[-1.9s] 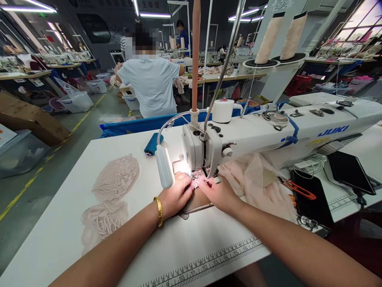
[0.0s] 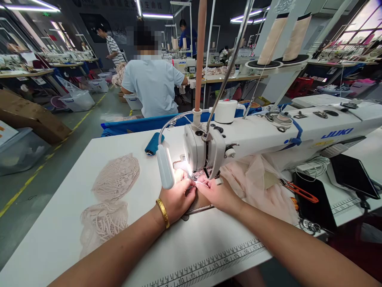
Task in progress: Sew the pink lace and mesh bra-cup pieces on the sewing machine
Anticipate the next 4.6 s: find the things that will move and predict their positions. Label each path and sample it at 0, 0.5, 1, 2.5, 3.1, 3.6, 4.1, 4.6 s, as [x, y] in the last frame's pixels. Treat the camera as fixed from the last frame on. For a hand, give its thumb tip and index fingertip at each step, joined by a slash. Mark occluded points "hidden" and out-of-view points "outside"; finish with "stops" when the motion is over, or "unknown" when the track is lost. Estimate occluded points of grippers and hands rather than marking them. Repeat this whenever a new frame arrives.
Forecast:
pink lace and mesh bra-cup piece: [200, 179] [199, 178] [200, 177] [197, 179] [198, 187] [198, 186] [198, 180] [200, 179]
left hand: [191, 185]/[193, 187] [189, 183]/[189, 188] [191, 184]/[192, 187] [189, 185]/[190, 188] [189, 195]/[197, 195] [191, 196]/[197, 197] [190, 191]/[197, 191] [189, 190]/[196, 191]
right hand: [199, 182]/[202, 191] [198, 184]/[200, 193] [198, 182]/[198, 190] [198, 184]/[198, 192] [208, 193]/[201, 194] [208, 193]/[201, 191] [210, 190]/[198, 188] [209, 194]/[196, 192]

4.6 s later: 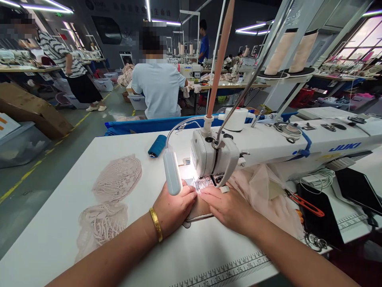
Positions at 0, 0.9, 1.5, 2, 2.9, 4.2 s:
pink lace and mesh bra-cup piece: [204, 184] [188, 174] [181, 198] [170, 196] hidden [100, 155]
pink lace and mesh bra-cup piece: [102, 226] [102, 226] [102, 226] [102, 226] [102, 226] [155, 242]
left hand: [192, 196]/[199, 197] [185, 179]/[184, 185] [158, 180]/[160, 192] [147, 176]/[144, 191] unknown
right hand: [213, 200]/[199, 198] [209, 196]/[197, 189] [208, 203]/[196, 202] [205, 207]/[195, 209] [204, 210]/[195, 207] [191, 239]/[183, 213]

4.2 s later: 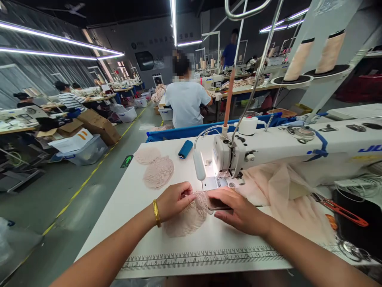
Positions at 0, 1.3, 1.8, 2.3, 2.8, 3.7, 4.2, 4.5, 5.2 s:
pink lace and mesh bra-cup piece: [187, 214] [220, 200] [226, 197] [225, 198] [222, 198] [226, 197] [227, 194] [226, 195] [223, 182]
left hand: [196, 196]/[189, 199] [215, 193]/[214, 198] [215, 196]/[214, 198] [217, 197]/[214, 199] [219, 198]/[219, 196] [220, 192]/[223, 195] [218, 190]/[222, 189] [218, 190]/[222, 189] [213, 195]/[215, 200]
right hand: [213, 214]/[207, 196] [220, 199]/[222, 198] [222, 195]/[223, 199] [222, 196]/[225, 201] [223, 195]/[225, 201] [226, 189]/[228, 196] [230, 187]/[228, 192] [229, 187]/[226, 191] [229, 197]/[227, 201]

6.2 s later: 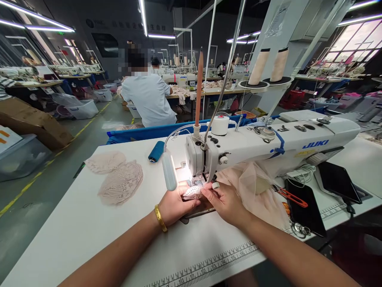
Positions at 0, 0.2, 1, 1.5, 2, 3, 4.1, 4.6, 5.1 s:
pink lace and mesh bra-cup piece: [193, 192] [196, 197] [196, 193] [196, 188] [198, 190] [198, 187] [186, 187] [191, 203] [196, 206]
left hand: [199, 200]/[193, 202] [199, 207]/[189, 215] [195, 201]/[197, 207] [196, 191]/[195, 197] [196, 201]/[198, 206] [192, 197]/[198, 199] [194, 202]/[179, 206] [185, 198]/[188, 203] [191, 204]/[196, 206]
right hand: [205, 189]/[205, 197] [201, 201]/[205, 208] [203, 199]/[204, 204] [205, 191]/[200, 195] [204, 198]/[203, 204] [207, 198]/[201, 198] [213, 185]/[210, 184] [208, 203]/[196, 205] [208, 205]/[206, 213]

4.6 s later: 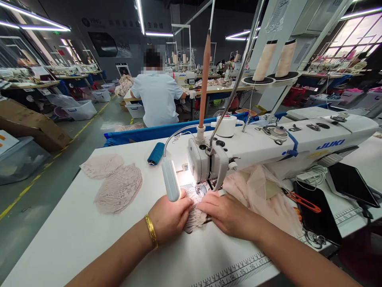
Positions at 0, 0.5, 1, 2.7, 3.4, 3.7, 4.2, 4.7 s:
pink lace and mesh bra-cup piece: [195, 210] [201, 214] [202, 214] [208, 218] [205, 210] [202, 205] [199, 196] [197, 192]
left hand: [188, 206]/[191, 210] [194, 212]/[200, 214] [197, 213]/[201, 205] [198, 220]/[202, 215] [196, 211]/[201, 207] [200, 221]/[204, 219] [196, 212]/[202, 212] [194, 210]/[198, 215]
right hand: [213, 210]/[200, 212] [214, 213]/[211, 221] [214, 225]/[216, 229] [209, 210]/[206, 211] [211, 205]/[204, 204] [215, 211]/[208, 214] [216, 209]/[206, 213] [215, 209]/[205, 212]

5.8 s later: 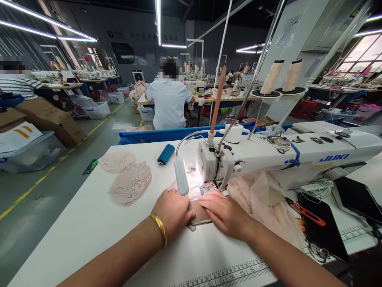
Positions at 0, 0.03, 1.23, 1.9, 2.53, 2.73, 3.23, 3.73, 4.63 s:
pink lace and mesh bra-cup piece: [190, 192] [191, 199] [186, 233] [196, 225] [197, 224] [197, 224] [199, 224] stops
left hand: [192, 211]/[186, 207] [193, 214]/[185, 213] [186, 208]/[186, 208] [190, 206]/[195, 211] [193, 208]/[202, 208] [193, 209]/[202, 208] [192, 209]/[202, 207] [192, 209]/[201, 207] [191, 211]/[202, 203]
right hand: [210, 210]/[198, 206] [208, 213]/[195, 208] [206, 229]/[201, 213] [207, 211]/[209, 217] [207, 214]/[205, 209] [209, 212]/[206, 210] [209, 211]/[205, 210] [209, 212]/[205, 211] [210, 213]/[207, 216]

